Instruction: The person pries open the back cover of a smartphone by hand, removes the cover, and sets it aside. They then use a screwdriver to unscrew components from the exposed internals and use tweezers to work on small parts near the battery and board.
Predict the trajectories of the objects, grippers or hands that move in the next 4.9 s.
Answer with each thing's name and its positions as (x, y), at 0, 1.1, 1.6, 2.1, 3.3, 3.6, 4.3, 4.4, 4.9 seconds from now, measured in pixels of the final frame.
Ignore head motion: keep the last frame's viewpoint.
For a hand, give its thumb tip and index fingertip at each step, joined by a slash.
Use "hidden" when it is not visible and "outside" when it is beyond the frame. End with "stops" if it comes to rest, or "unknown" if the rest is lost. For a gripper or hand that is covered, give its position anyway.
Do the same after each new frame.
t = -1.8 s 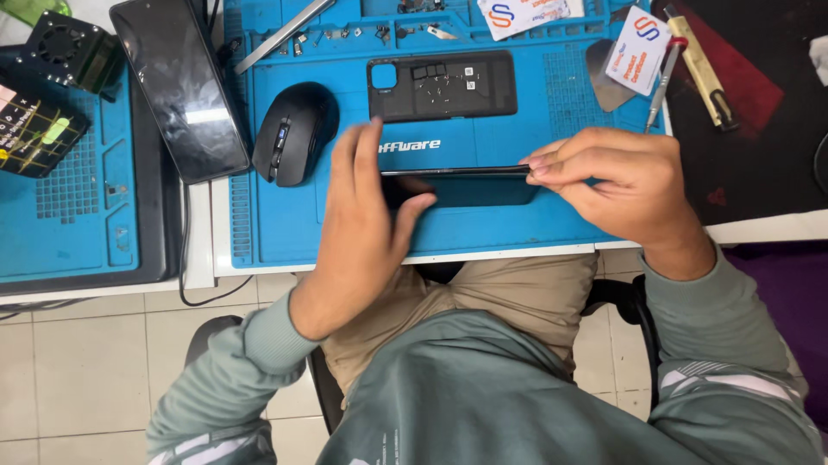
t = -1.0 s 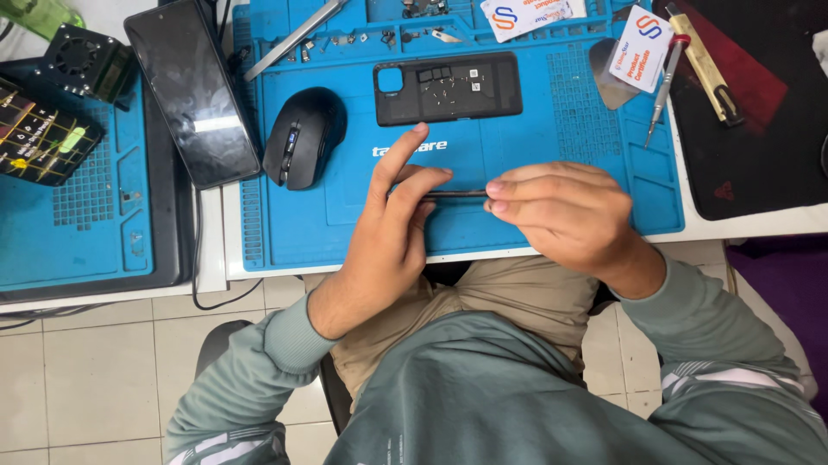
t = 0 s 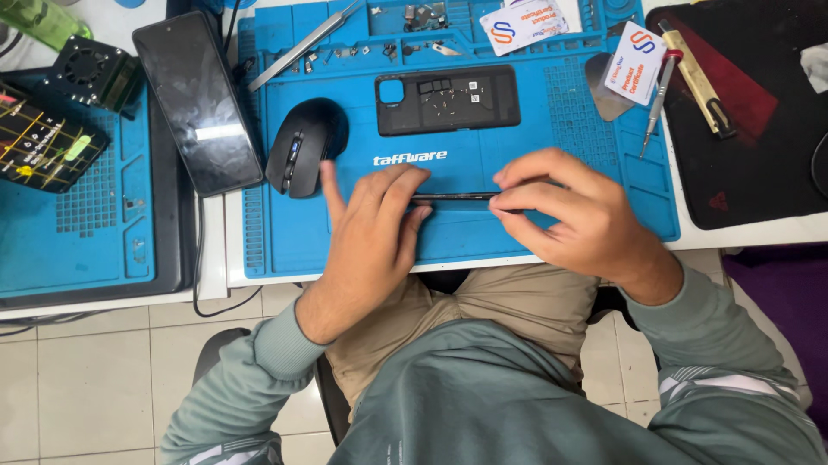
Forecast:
smartphone body with exposed battery and board: (455, 198) (444, 180) (449, 178) (458, 185) (453, 178) (477, 163) (509, 131) (502, 130) (521, 141)
left hand: (423, 209)/(425, 174) (416, 188)/(419, 165) (433, 191)/(437, 169) (449, 194)/(458, 168) (497, 188)/(405, 135) (552, 184)/(421, 116) (559, 151)/(472, 96) (561, 147)/(471, 89) (581, 163)/(488, 98)
right hand: (497, 209)/(503, 202) (488, 179)/(493, 171) (471, 192)/(476, 188) (477, 184)/(482, 174) (497, 180)/(519, 176) (539, 182)/(560, 170) (578, 131)/(597, 116) (615, 118)/(629, 101) (615, 126)/(635, 104)

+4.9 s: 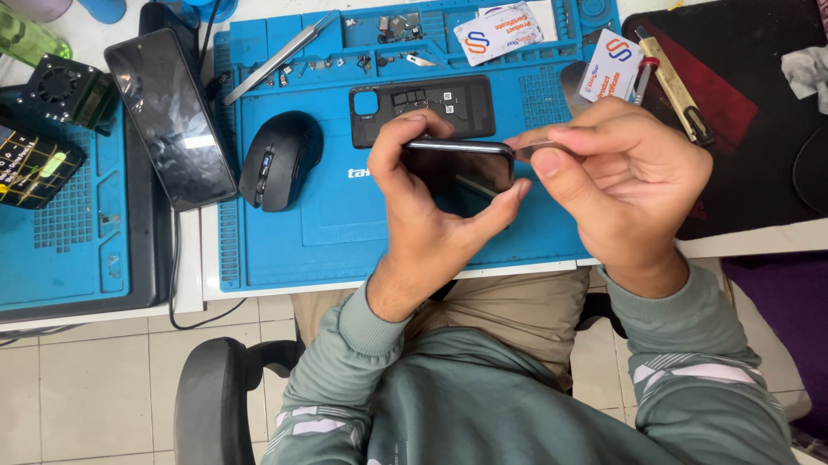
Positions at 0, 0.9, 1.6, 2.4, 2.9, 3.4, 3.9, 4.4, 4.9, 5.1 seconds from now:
smartphone body with exposed battery and board: (459, 169) (467, 164) (460, 171) (473, 171) (503, 169) (509, 167) (510, 171) (522, 194) (500, 185) (480, 186)
small thin metal pry pick: (536, 149) (537, 142) (522, 155) (561, 145) (588, 139) (578, 146) hidden hidden hidden hidden
left hand: (523, 189)/(419, 130) (522, 177)/(426, 133) (533, 185)/(419, 144) (548, 184)/(432, 154) (539, 184)/(476, 122) (534, 185)/(483, 123) (531, 191)/(498, 122) (530, 201)/(526, 120) (515, 229)/(464, 146) (407, 214)/(363, 154)
right hand: (546, 155)/(561, 136) (546, 149)/(558, 140) (532, 159)/(544, 155) (531, 156)/(547, 145) (607, 137)/(617, 118) (586, 135)/(598, 138) (552, 138)/(561, 139) (548, 145)/(545, 154) (532, 138)/(556, 137) (528, 129)/(551, 129)

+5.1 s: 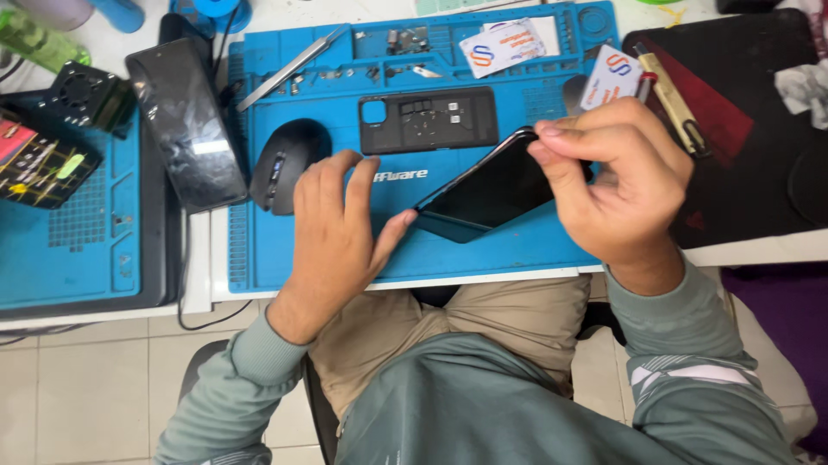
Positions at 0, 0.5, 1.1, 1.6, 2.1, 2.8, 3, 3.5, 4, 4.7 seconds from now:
smartphone body with exposed battery and board: (489, 190) (470, 185) (496, 185) (419, 198) (399, 188) (394, 202) (396, 205) (348, 160) (375, 152) (297, 121)
black plastic phone midframe: hidden hidden hidden hidden hidden hidden hidden (365, 159) (393, 148) (457, 60)
small thin metal pry pick: hidden hidden hidden hidden (499, 160) hidden hidden hidden hidden (453, 183)
left hand: (417, 218)/(376, 159) (440, 235)/(403, 170) (457, 222)/(474, 153) (401, 220)/(425, 166) (385, 215)/(411, 161) (392, 226)/(418, 174) (392, 227)/(420, 177) (340, 203)/(389, 138) (336, 161)/(404, 132) (248, 139)/(319, 84)
right hand: (535, 137)/(558, 136) (525, 136)/(547, 135) (556, 149)/(565, 134) (473, 181)/(470, 179) (505, 157)/(513, 148) (458, 190)/(453, 186) (451, 202)/(448, 196) (491, 165)/(490, 153) (429, 235)/(429, 184) (477, 170)/(490, 151)

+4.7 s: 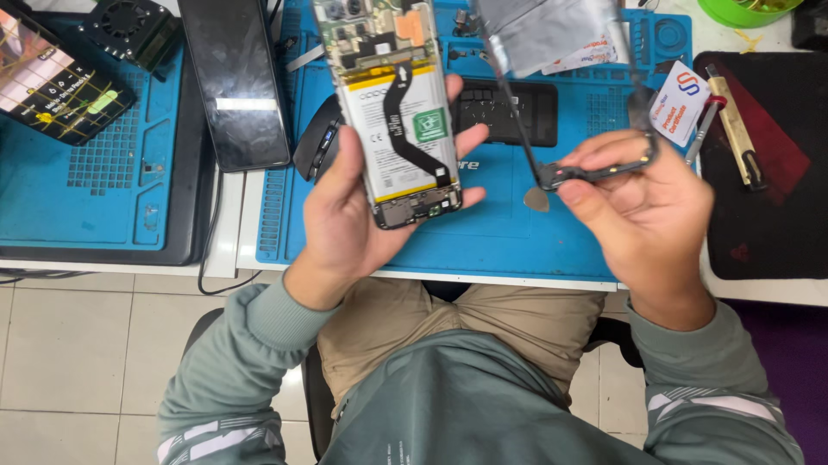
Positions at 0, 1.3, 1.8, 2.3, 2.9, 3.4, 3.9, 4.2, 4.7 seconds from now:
smartphone body with exposed battery and board: (393, 110) (482, 168) (500, 195) (502, 208) (509, 210) (514, 229) (504, 238) (511, 248) (448, 200)
black plastic phone midframe: (567, 71) (492, 217) stops
small thin metal pry pick: (536, 199) hidden hidden hidden hidden hidden hidden hidden (540, 231)
left hand: (344, 122)/(420, 73) (407, 173)/(493, 166) (446, 207)/(505, 176) (459, 222)/(505, 183) (461, 215)/(510, 184) (474, 242)/(516, 202) (476, 258)/(511, 211) (480, 267)/(518, 217) (401, 207)/(468, 180)
right hand: (565, 189)/(585, 173) (586, 196)/(601, 170) (545, 196)/(553, 178) (541, 200)/(550, 184) (553, 214)/(564, 201) (540, 220)/(544, 202) (535, 228)/(541, 211) (542, 239)/(550, 221) (548, 239)/(541, 219)

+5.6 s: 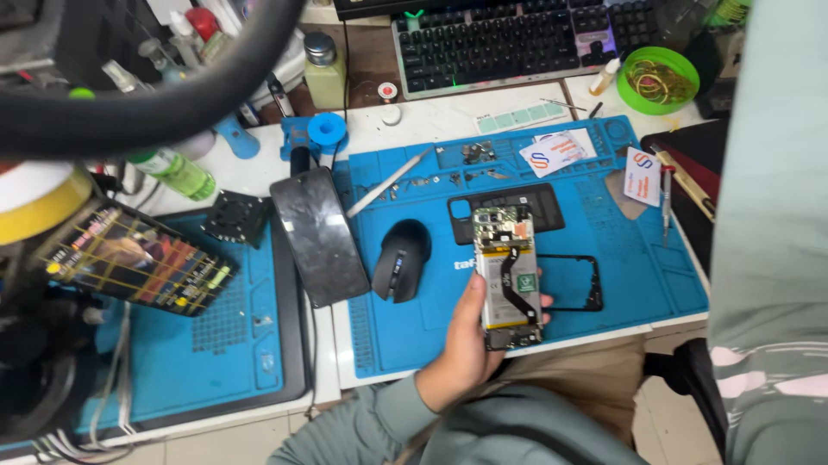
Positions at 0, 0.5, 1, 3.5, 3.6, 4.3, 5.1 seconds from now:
smartphone body with exposed battery and board: (508, 276) (540, 289) (577, 286) (670, 199) (667, 205) (647, 283) (653, 284)
black plastic phone midframe: (550, 282) (550, 282) (550, 282) hidden (542, 146) stops
left hand: (475, 273)/(519, 255) (504, 283)/(552, 266) (544, 286)/(587, 266) unknown

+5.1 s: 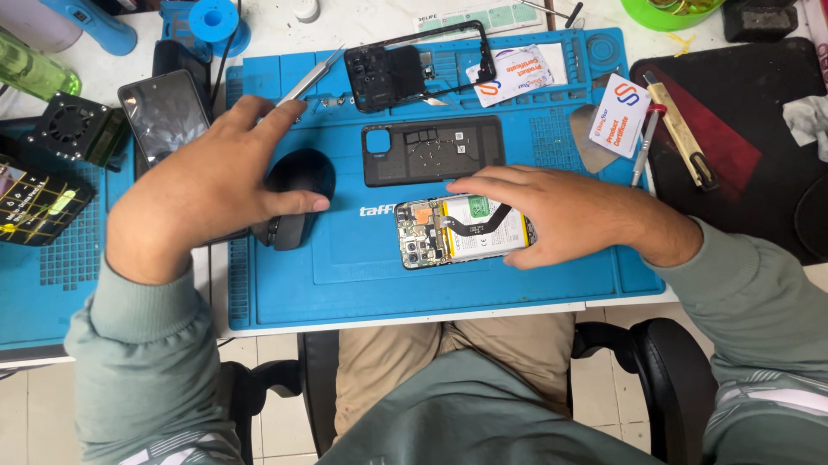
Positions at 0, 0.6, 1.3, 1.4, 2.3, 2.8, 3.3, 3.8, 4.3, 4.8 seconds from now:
smartphone body with exposed battery and board: (466, 229) (467, 230) (472, 229) (475, 228) (477, 225) (477, 226) (477, 226) (496, 149) (472, 132) (507, 179)
black wireless mouse: (295, 196) (318, 193) (319, 184) (319, 181) (288, 159) (288, 162) (289, 162) (302, 160) stops
left hand: (318, 211)/(297, 102) (315, 229)/(337, 126) (366, 181)/(341, 137) (365, 182)/(339, 143) (320, 179)/(305, 129) (319, 178)/(294, 102) (317, 177)/(298, 93) (394, 196)/(372, 84) (480, 175)/(499, 133) (501, 215)/(523, 159)
right hand: (514, 258)/(450, 187) (518, 257)/(457, 187) (523, 257)/(459, 189) (524, 256)/(460, 188) (527, 254)/(463, 185) (529, 254)/(464, 185) (528, 255)/(464, 186) (516, 211)/(523, 102) (507, 195)/(523, 97) (525, 161)/(536, 138)

